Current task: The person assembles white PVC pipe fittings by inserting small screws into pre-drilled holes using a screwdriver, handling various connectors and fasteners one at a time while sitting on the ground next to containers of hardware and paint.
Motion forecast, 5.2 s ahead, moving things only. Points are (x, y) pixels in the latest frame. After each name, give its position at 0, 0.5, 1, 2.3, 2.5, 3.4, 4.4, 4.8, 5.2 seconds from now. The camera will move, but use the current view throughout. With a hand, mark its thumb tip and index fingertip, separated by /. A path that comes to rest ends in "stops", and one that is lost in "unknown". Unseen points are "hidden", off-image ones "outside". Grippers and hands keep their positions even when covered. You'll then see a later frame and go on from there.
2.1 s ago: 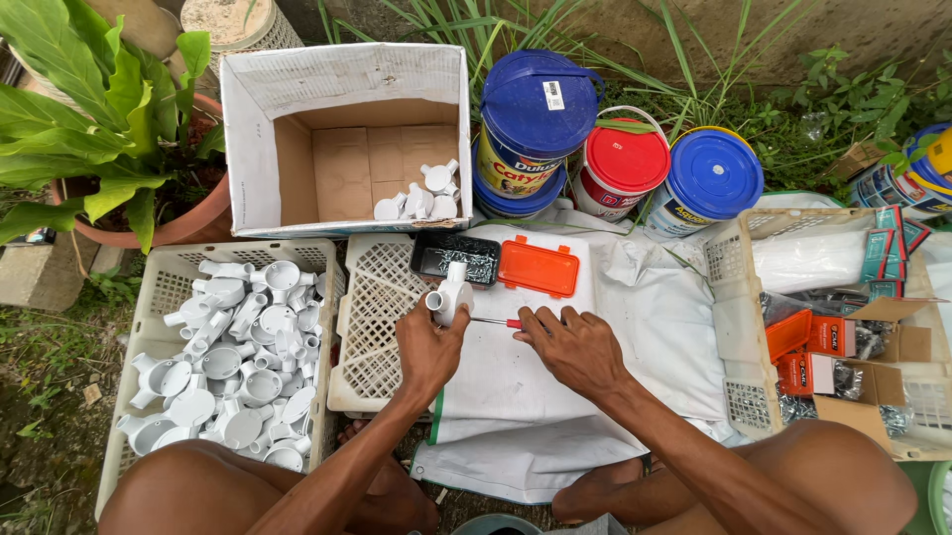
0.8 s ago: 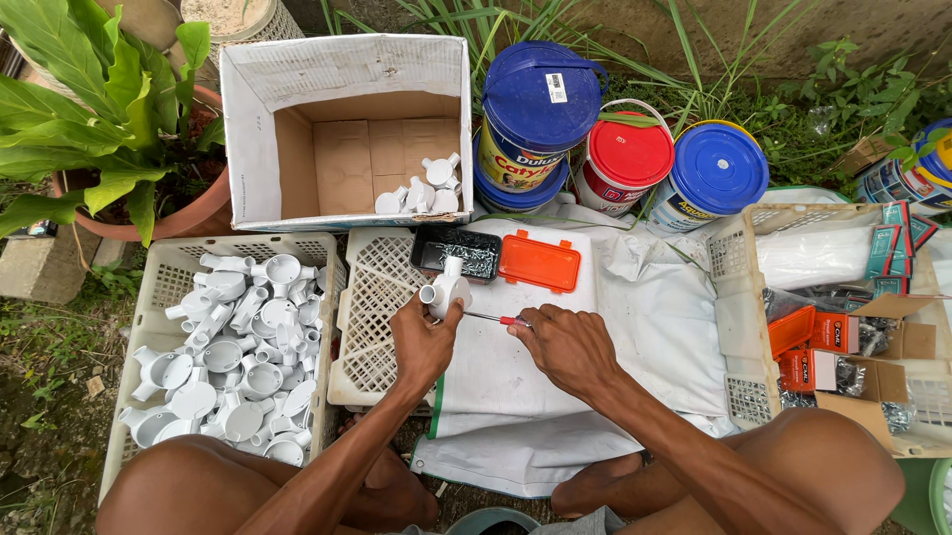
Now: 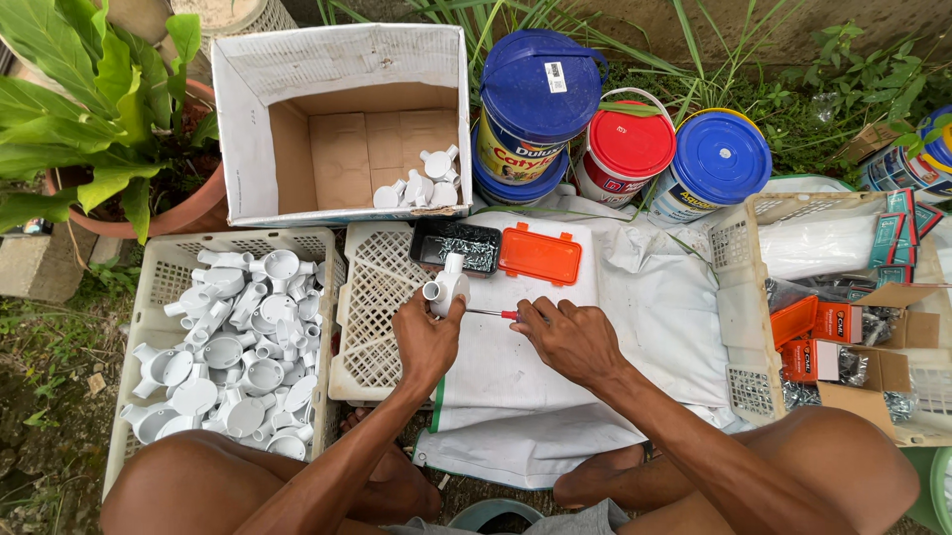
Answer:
white PVC junction box with lid: (448, 285) (456, 290) (445, 288) (447, 285) (444, 284) (433, 274) (439, 303) stops
right hand: (519, 322)/(526, 310) (521, 336)/(533, 316) (517, 322)/(513, 307) (519, 319)/(518, 301) (512, 324)/(520, 308) (507, 308)/(518, 309) (480, 243)/(487, 246) (475, 260)/(485, 253) (462, 256)/(469, 254)

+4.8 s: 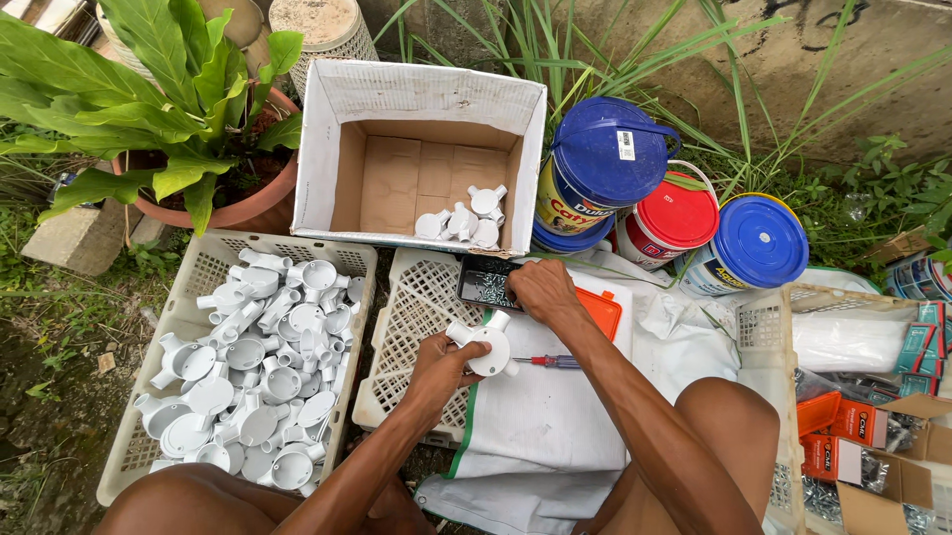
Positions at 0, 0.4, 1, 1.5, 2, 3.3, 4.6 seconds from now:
white PVC junction box with lid: (486, 348) (484, 349) (486, 351) (488, 347) (515, 359) (526, 361) (559, 359)
small metal screw: hidden hidden hidden hidden (543, 309) (548, 360) (583, 365)
left hand: (489, 346)/(483, 338) (490, 347)/(481, 339) (493, 349)/(482, 339) (496, 345)/(486, 334) (523, 359)/(511, 345) (541, 374)/(530, 350) (569, 381)/(562, 351)
right hand: (514, 304)/(525, 298) (505, 299)/(512, 298) (505, 300)/(506, 301) (511, 293)/(516, 295) (544, 319)/(541, 298) (552, 367)/(549, 356) (584, 366)/(585, 359)

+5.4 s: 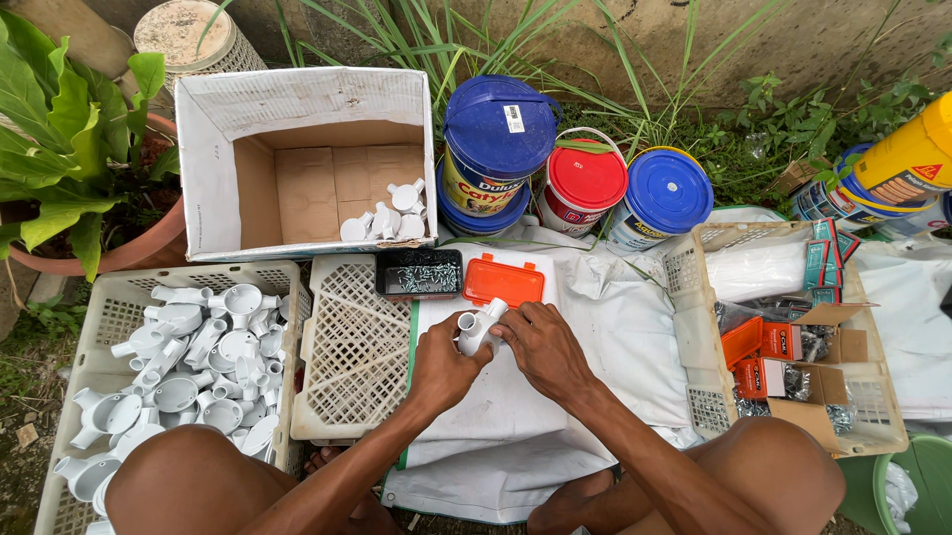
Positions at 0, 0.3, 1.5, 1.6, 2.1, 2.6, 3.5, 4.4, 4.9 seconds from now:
white PVC junction box with lid: (478, 328) (477, 328) (473, 326) (470, 327) (461, 331) (456, 326) (445, 317) (440, 320) (435, 321)
screwdriver with red and purple handle: hidden hidden hidden hidden (506, 337) (530, 321) (513, 330) (510, 332) (503, 331)
left hand: (487, 350)/(479, 321) (487, 348)/(479, 320) (483, 347)/(475, 322) (483, 344)/(475, 322) (469, 335)/(457, 321) (461, 323)/(451, 312) (459, 327)/(448, 311) (455, 334)/(440, 310) (449, 332)/(432, 312)
right hand: (496, 325)/(502, 329) (491, 328)/(499, 340) (495, 330)/(489, 323) (491, 329)/(488, 320) (495, 355)/(489, 333) (545, 339)/(543, 324) (524, 339)/(515, 323) (520, 333)/(518, 333) (508, 341)/(514, 327)

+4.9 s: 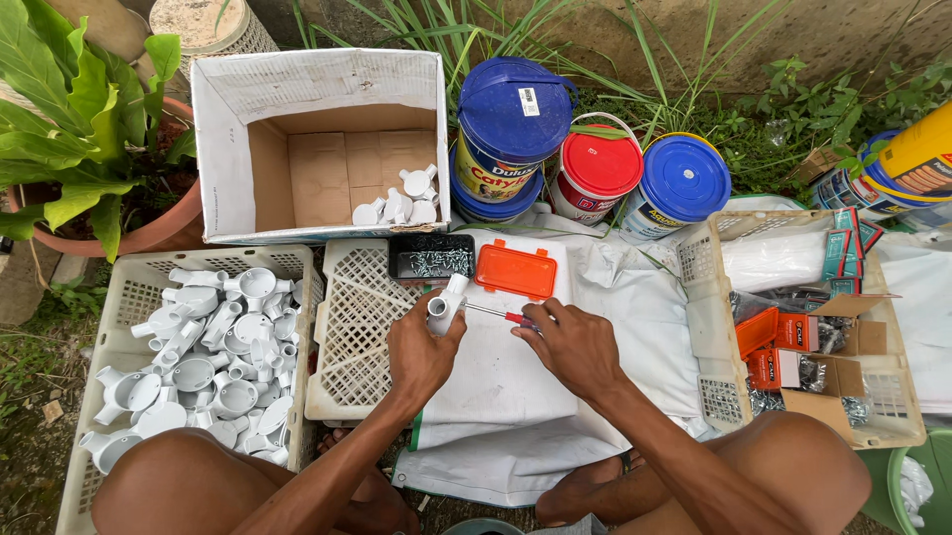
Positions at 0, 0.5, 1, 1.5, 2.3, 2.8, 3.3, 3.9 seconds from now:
right hand: (520, 326)/(526, 312) (516, 317)/(514, 343) (514, 315)/(518, 298) (518, 322)/(519, 349) (518, 315)/(515, 339) (518, 314)/(523, 299) (525, 312)/(526, 347) (514, 310)/(520, 306)

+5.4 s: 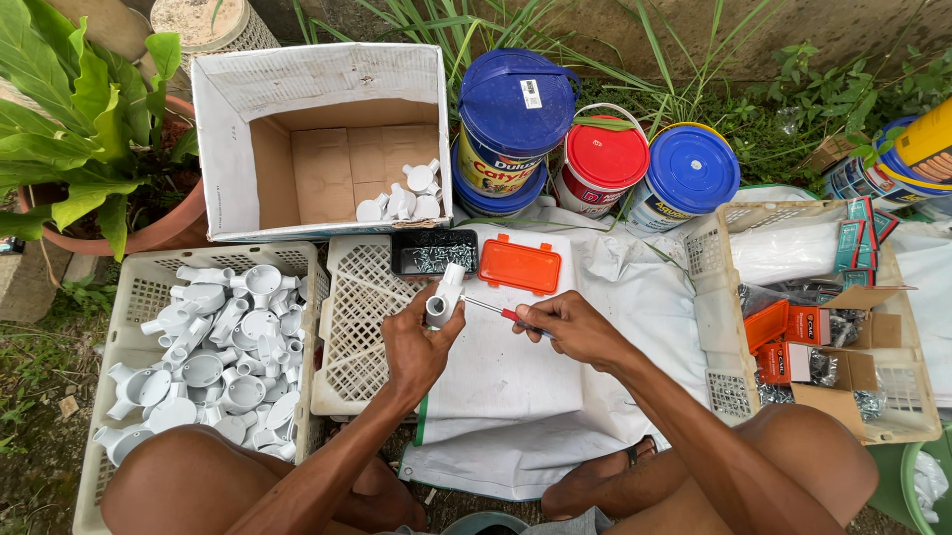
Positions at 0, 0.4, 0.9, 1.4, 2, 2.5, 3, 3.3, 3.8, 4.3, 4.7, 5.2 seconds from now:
white PVC junction box with lid: (445, 296) (440, 286) (440, 292) (449, 305) (449, 310) (446, 313) (411, 280) (403, 256) (377, 161) (395, 179) (400, 189) (400, 189)
screwdriver with red and purple handle: (510, 315) (508, 297) (506, 308) (512, 324) (512, 333) (512, 338) (504, 310) (490, 340) (496, 336) (499, 347) (496, 341) (486, 329)
left hand: (462, 306)/(440, 285) (459, 296)/(439, 275) (459, 301)/(437, 282) (463, 317)/(445, 297) (463, 322)/(445, 301) (458, 327)/(441, 301) (425, 289)/(402, 268) (408, 260)/(384, 248) (384, 152)/(373, 160) (402, 178)/(387, 179) (375, 164)/(372, 160) (296, 270)/(296, 258)
right hand: (520, 310)/(516, 333) (519, 306)/(518, 290) (516, 307)/(513, 324) (518, 316)/(520, 344) (516, 323)/(517, 356) (514, 327)/(512, 361) (510, 300)/(506, 329) (503, 344)/(500, 336) (512, 342)/(510, 327) (517, 352)/(511, 336) (509, 357)/(506, 334) (490, 350)/(487, 310)

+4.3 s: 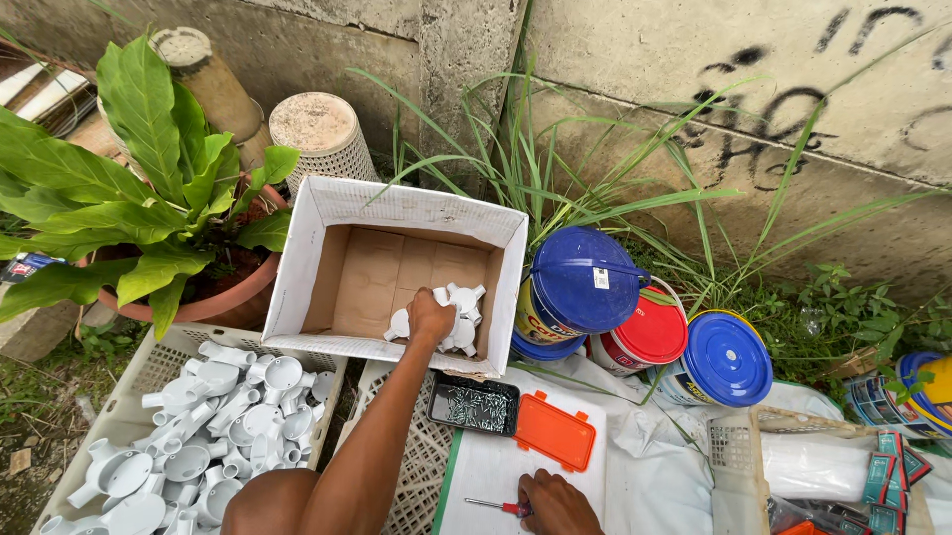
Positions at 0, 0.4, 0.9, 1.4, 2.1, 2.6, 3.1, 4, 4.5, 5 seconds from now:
screwdriver with red and purple handle: (509, 508) (509, 504) (507, 497) (524, 477) stops
open white PVC junction box: hidden hidden hidden hidden hidden (302, 428) (464, 464) (484, 494) stops
left hand: (452, 306)/(436, 302) (436, 296)/(433, 290) (345, 412)/(347, 396) (283, 454)/(284, 445) (295, 452)/(276, 458) (310, 445)/(293, 417) (457, 513)/(467, 489) outside/(464, 495) (248, 511)/(253, 508) outside/(283, 493)
right hand: (530, 525)/(526, 504) (524, 534)/(525, 505) (512, 532)/(515, 481) (523, 515)/(544, 462) outside outside outside outside outside outside

